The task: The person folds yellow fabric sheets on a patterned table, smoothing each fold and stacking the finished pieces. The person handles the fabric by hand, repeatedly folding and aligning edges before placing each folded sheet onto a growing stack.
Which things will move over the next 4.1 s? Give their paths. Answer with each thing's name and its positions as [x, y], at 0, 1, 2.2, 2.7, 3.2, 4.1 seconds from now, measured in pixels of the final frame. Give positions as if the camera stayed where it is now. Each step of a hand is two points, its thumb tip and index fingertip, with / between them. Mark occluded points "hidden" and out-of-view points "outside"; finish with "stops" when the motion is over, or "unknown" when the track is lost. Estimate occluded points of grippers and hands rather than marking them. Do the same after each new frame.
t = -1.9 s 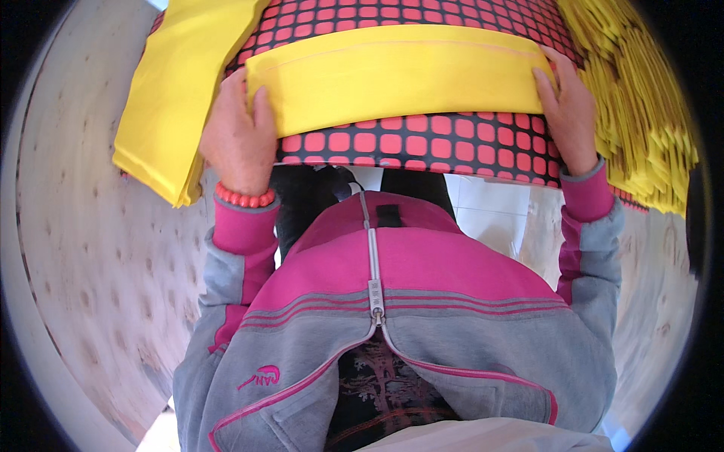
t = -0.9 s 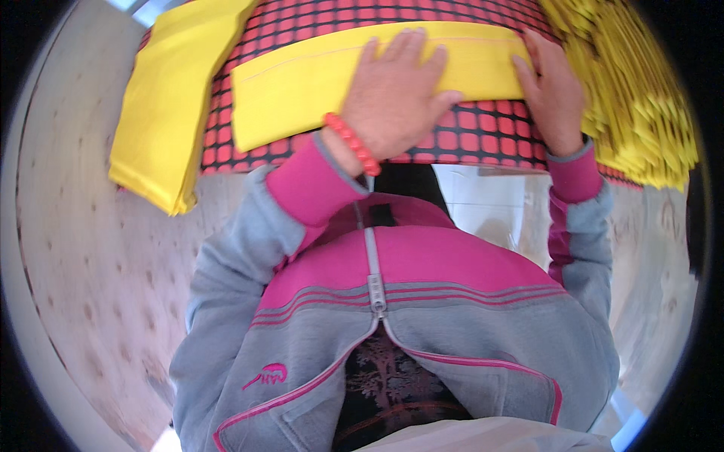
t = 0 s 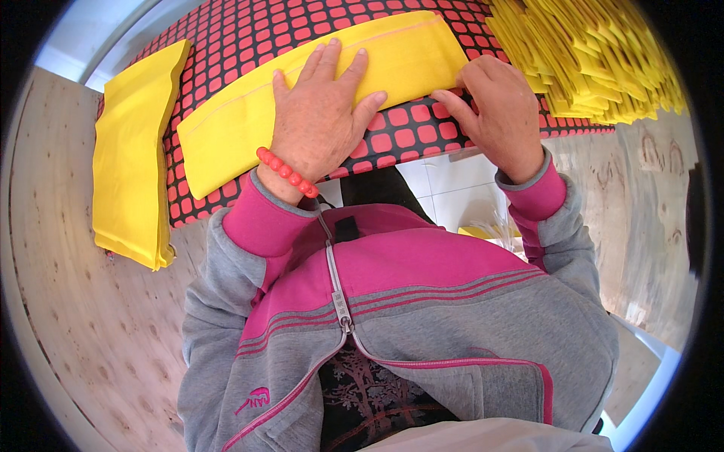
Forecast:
folded yellow sheet bundle: [322, 88] [323, 87] [307, 96] [309, 89] [309, 90] [317, 85]
left hand: [377, 96]/[359, 54] [368, 91]/[359, 51] [250, 193]/[219, 174] [359, 79]/[322, 43] [255, 120]/[221, 88] [250, 124]/[217, 93]
right hand: [442, 100]/[456, 80] [438, 89]/[446, 66] [368, 85]/[356, 35] [363, 85]/[356, 36] [357, 87]/[358, 36] [421, 29]/[424, 7]

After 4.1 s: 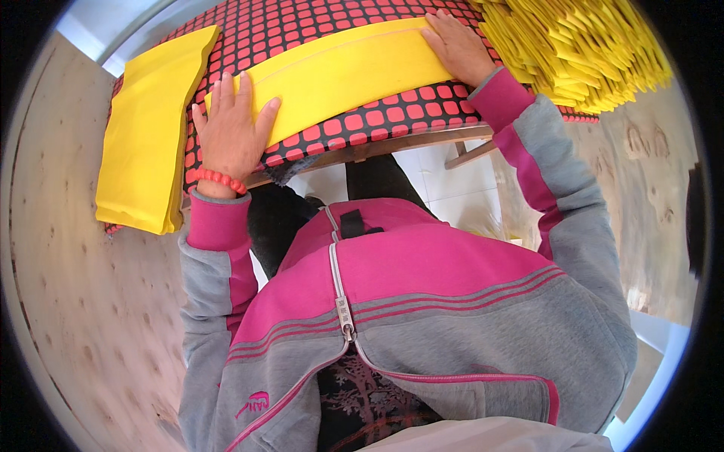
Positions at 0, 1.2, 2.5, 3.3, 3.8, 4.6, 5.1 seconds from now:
folded yellow sheet bundle: [334, 75] [332, 76] [364, 145] [315, 47] [299, 41] [293, 64] [295, 62]
left hand: [272, 103]/[243, 73] [296, 104]/[269, 72] [326, 142]/[343, 119] [290, 51]/[300, 30] [274, 70]/[284, 61] [297, 127]/[297, 87] [299, 156]/[307, 105]
right hand: [424, 32]/[427, 14] [376, 45]/[363, 24] [312, 53]/[293, 74] outside [334, 8]/[315, 14] [272, 56]/[256, 43] [274, 58]/[259, 39]

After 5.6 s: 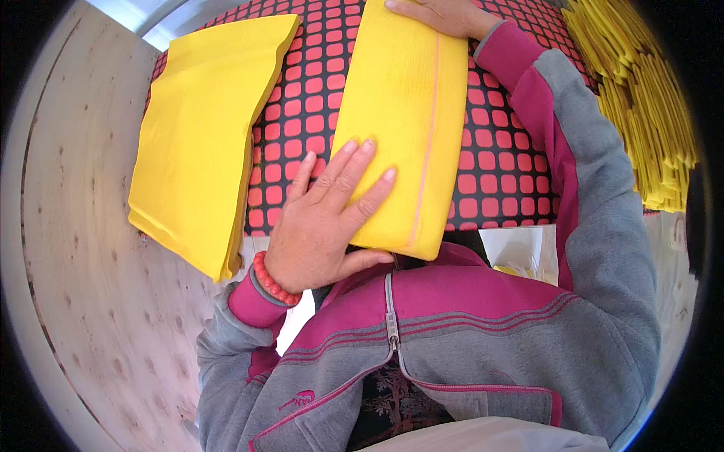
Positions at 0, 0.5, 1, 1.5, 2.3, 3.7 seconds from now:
folded yellow sheet bundle: [405, 96] [386, 92] [395, 118] [393, 97] [420, 117] [445, 141]
left hand: [391, 258]/[388, 174] [357, 215]/[355, 125] [430, 180]/[437, 118] [395, 229]/[437, 198] [383, 222]/[405, 194] [407, 247]/[413, 243]
right hand: [391, 11]/outside outside outside [382, 3]/outside [475, 265]/[467, 254] [460, 238]/[435, 220]

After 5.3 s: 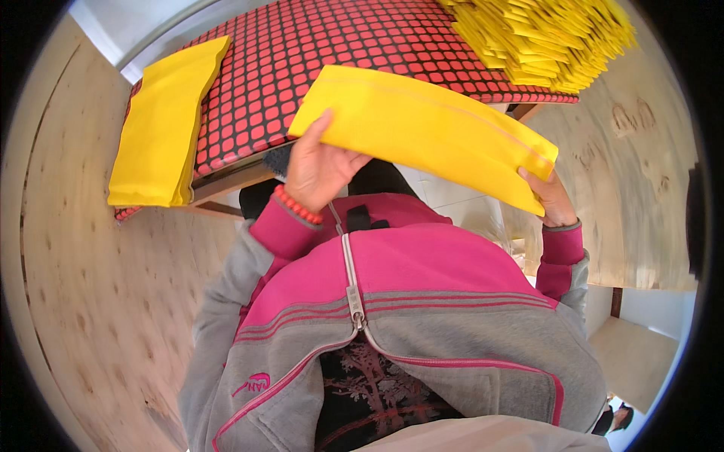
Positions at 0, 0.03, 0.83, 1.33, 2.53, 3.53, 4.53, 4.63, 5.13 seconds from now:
folded yellow sheet bundle: [428, 127] [433, 128] outside hidden hidden hidden hidden hidden hidden
flat yellow fabric sheets: [164, 122] [164, 122] [164, 122] [164, 122] [164, 122] [164, 122] [194, 127] stops
left hand: [324, 113]/[358, 104] [312, 114]/[349, 104] outside unknown

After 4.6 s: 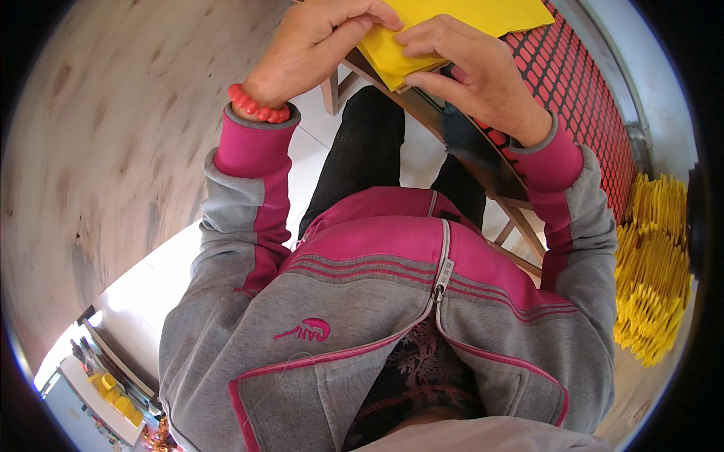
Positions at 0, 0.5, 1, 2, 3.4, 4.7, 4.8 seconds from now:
flat yellow fabric sheets: [441, 14] [447, 12] [448, 7] [442, 9] [439, 5] [422, 20] [420, 16]
left hand: [367, 27]/[391, 22] [370, 32]/[385, 36] [384, 39]/[388, 36] [373, 34]/[377, 29] [361, 32]/[367, 34] [367, 12]/[355, 12] [360, 12]/[357, 13]
right hand: [417, 80]/[410, 50] [417, 64]/[414, 53] [414, 64]/[421, 36] [417, 58]/[429, 50] [414, 54]/[427, 42] [461, 149]/[471, 149] [457, 160]/[466, 157]

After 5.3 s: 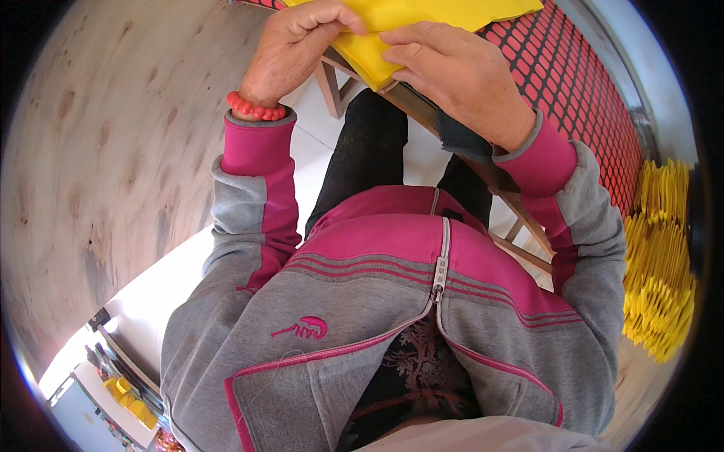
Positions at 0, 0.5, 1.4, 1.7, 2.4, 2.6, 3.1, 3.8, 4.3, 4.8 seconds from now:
flat yellow fabric sheets: [413, 11] [413, 14] [408, 9] [404, 11] [402, 13] [399, 12] [402, 13] [402, 7] outside outside
left hand: [329, 24]/[347, 29] [337, 27]/[355, 30] [352, 35]/[347, 34] [359, 33]/[347, 37] [354, 39]/[350, 33] [358, 36]/[346, 34] [361, 34]/[352, 32] [351, 30]/[350, 26] [357, 54]/[353, 41] [360, 49]/[354, 40]
right hand: [404, 73]/[398, 58] [401, 75]/[397, 59] [405, 58]/[412, 44] [400, 67]/[402, 55] [403, 67]/[415, 55] [400, 72]/[403, 63] [394, 64]/[406, 57] [460, 154]/[461, 148] [455, 145]/[465, 142] [457, 146]/[466, 144]

